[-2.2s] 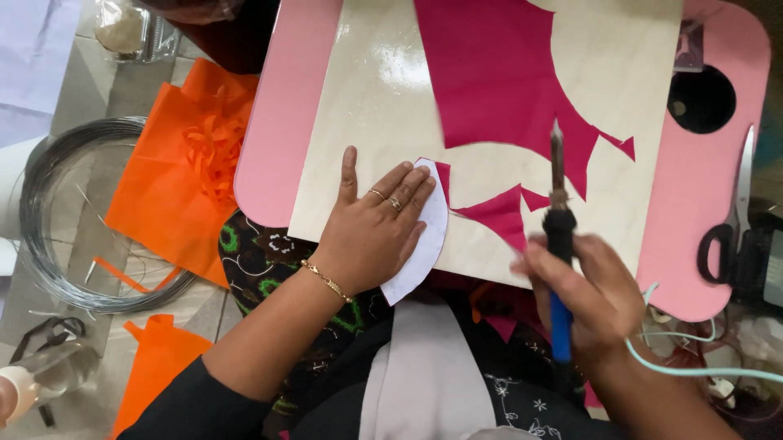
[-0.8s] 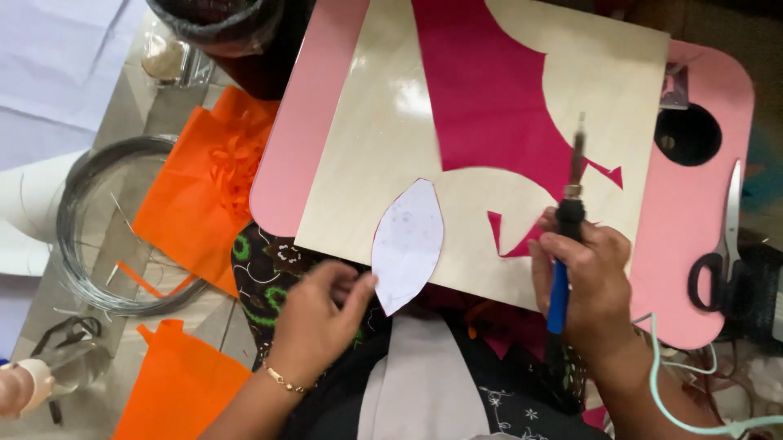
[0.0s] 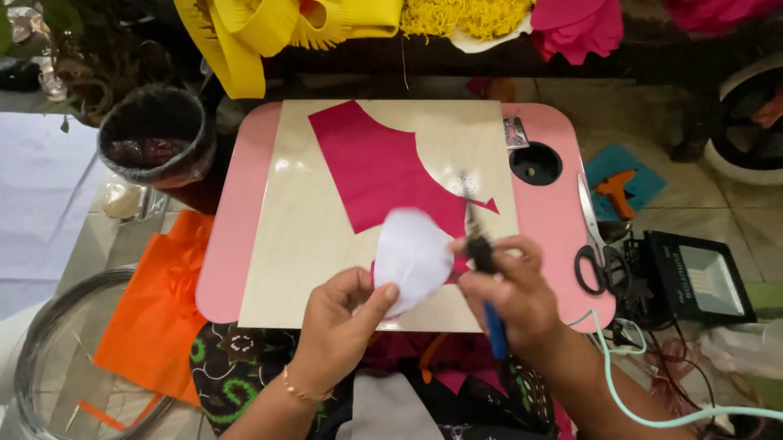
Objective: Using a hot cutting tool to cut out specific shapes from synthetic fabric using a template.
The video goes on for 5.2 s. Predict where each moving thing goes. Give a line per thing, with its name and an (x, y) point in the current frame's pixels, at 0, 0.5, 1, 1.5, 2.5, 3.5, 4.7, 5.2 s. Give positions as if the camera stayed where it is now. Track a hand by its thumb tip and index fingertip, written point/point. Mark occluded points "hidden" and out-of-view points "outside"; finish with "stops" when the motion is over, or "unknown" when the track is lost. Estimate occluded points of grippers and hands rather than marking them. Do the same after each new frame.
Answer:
blue-handled soldering iron: (482, 259) (558, 197) (536, 193) (560, 195) (648, 221) (606, 198) (438, 291) (492, 259)
white petal-shaped paper template: (411, 259) (460, 207) (445, 215) (530, 200) (548, 235) (518, 212) (284, 209) (374, 205)
large magenta fabric sheet: (382, 171) (382, 171) (382, 171) (382, 171) (382, 171) (376, 194) (339, 191) (339, 191)
magenta fabric petal: (373, 271) (431, 227) (408, 228) (479, 207) outside hidden hidden hidden
left hand: (393, 288)/(377, 310) (447, 274)/(430, 274) (416, 249)/(424, 259) (453, 243)/(451, 250) outside (363, 236)/(354, 212) (275, 228)/(275, 238) (361, 217)/(353, 213)
right hand: (460, 280)/(468, 279) (486, 239)/(552, 204) (481, 235)/(530, 202) (493, 232)/(551, 199) (574, 234)/(636, 232) (530, 211)/(587, 199) (431, 317)/(422, 304) (455, 284)/(471, 272)

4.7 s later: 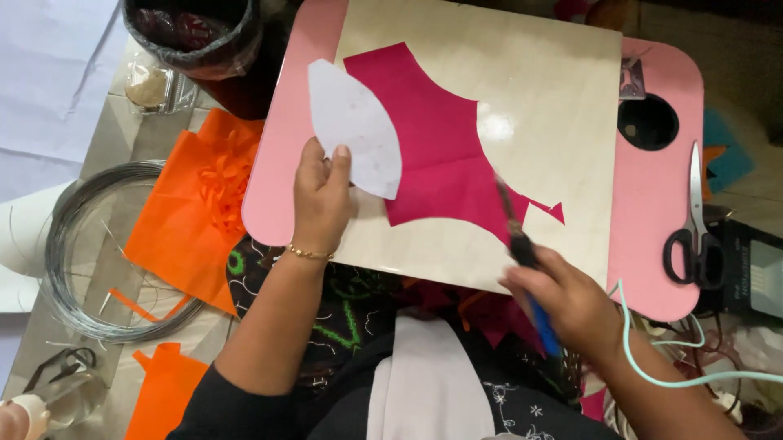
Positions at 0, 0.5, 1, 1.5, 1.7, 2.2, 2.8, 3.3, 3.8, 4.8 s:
blue-handled soldering iron: (524, 254) (614, 233) (620, 200) (549, 168) (546, 172) (519, 170) (516, 184) (579, 182) (554, 194) (558, 209)
white petal-shaped paper template: (356, 128) (466, 142) (453, 163) (456, 168) (456, 170) (452, 169) (449, 176) (454, 179) (460, 181) (435, 190)
large magenta fabric sheet: (434, 153) (434, 153) (434, 153) (434, 153) (434, 153) (434, 153) (434, 153) (434, 153) (434, 153) (413, 137)
left hand: (344, 151)/(342, 162) (450, 155)/(437, 148) (447, 174)/(447, 173) (437, 195)/(443, 182) (429, 201)/(427, 176) (398, 211)/(404, 168) (398, 213)/(413, 177) (405, 197)/(426, 164) (435, 188)/(432, 154) (496, 257)/(475, 199)
right hand: (507, 279)/(504, 265) (554, 252)/(587, 244) (560, 212)/(590, 207) (522, 193)/(531, 174) (515, 201)/(529, 180) (493, 205)/(502, 180) (496, 215)/(499, 201) (535, 212)/(553, 195) (515, 228)/(530, 201) (520, 238)/(534, 217)

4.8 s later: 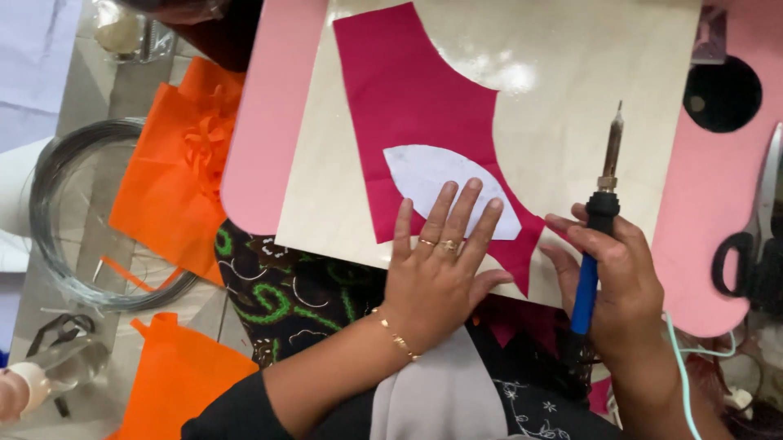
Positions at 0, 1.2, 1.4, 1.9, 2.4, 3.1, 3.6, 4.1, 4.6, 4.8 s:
blue-handled soldering iron: (599, 220) (536, 218) (575, 211) (565, 156) (496, 153) (484, 125) (471, 125) stops
large magenta fabric sheet: (422, 120) (425, 106) (423, 105) (423, 107) (419, 99) (415, 95) stops
left hand: (515, 269)/(495, 199) (448, 219)/(455, 177) (450, 213)/(451, 180) (456, 219)/(421, 153) stops
right hand: (546, 248)/(568, 230) (514, 245)/(513, 226) (544, 259)/(552, 229) (540, 168)/(559, 152) (478, 162)/(488, 142) (469, 145)/(472, 119) (460, 142)/(459, 119) stops

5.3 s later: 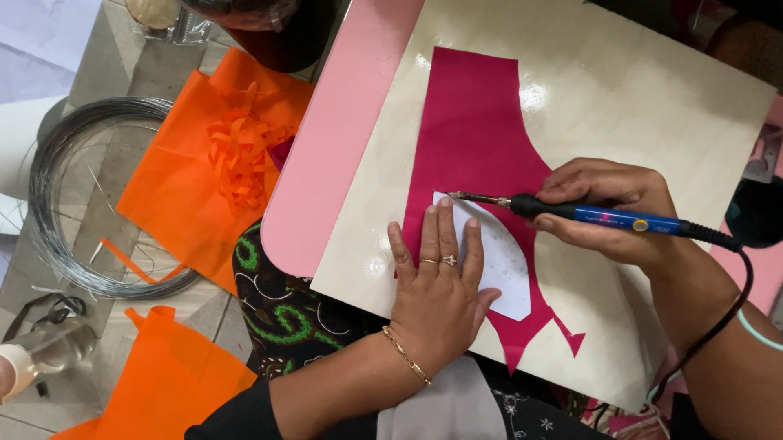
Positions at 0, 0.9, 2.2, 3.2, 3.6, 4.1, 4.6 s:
blue-handled soldering iron: (554, 210) (576, 219) (593, 236) (607, 255) (612, 265) (616, 272) (620, 280)
left hand: (499, 292)/(476, 220) (498, 291)/(479, 220) (499, 290)/(491, 225) (505, 291)/(497, 227) (504, 291)/(504, 236) stops
right hand: (538, 227)/(538, 204) (557, 235)/(558, 213) (575, 252)/(577, 229) (587, 272)/(592, 246) (593, 280)/(600, 256) (597, 289)/(605, 263) (600, 295)/(609, 270)

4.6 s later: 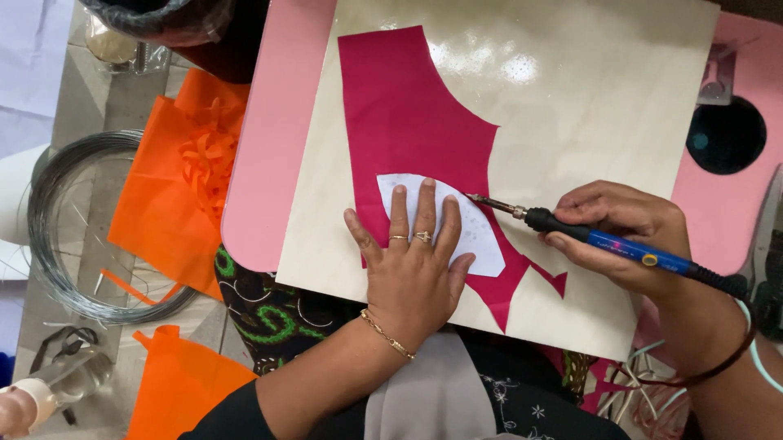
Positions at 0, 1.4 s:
blue-handled soldering iron: (565, 227) (581, 247)
right hand: (549, 246)/(553, 219) (559, 260)/(569, 238)

